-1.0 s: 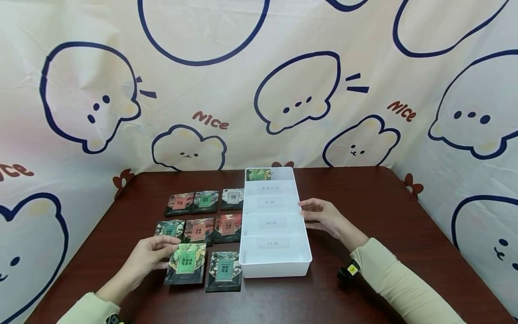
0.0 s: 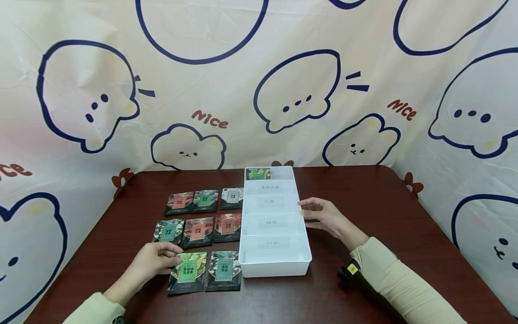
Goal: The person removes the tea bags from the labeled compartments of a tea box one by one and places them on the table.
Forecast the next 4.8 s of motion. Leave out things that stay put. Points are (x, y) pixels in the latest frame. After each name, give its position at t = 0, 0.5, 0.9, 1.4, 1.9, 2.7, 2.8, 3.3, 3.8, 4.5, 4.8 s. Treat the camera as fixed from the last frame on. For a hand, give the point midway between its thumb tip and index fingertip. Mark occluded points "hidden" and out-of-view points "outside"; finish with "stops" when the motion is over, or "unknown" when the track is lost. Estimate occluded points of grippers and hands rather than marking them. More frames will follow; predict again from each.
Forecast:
green and yellow tea bag: (188, 273) (189, 273) (189, 272) (193, 268) (196, 264) stops

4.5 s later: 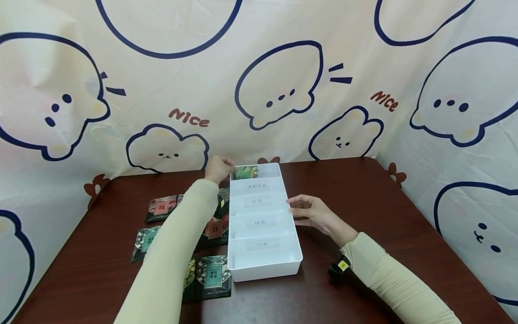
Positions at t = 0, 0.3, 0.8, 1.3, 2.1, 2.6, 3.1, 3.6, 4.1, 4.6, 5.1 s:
green and yellow tea bag: (245, 174) (244, 173) (242, 160) (230, 174) (155, 234) (132, 271) (131, 286) stops
left hand: (231, 168) (230, 165) (228, 147) (212, 158) (138, 214) (120, 252) (120, 267) (119, 268) (121, 270) stops

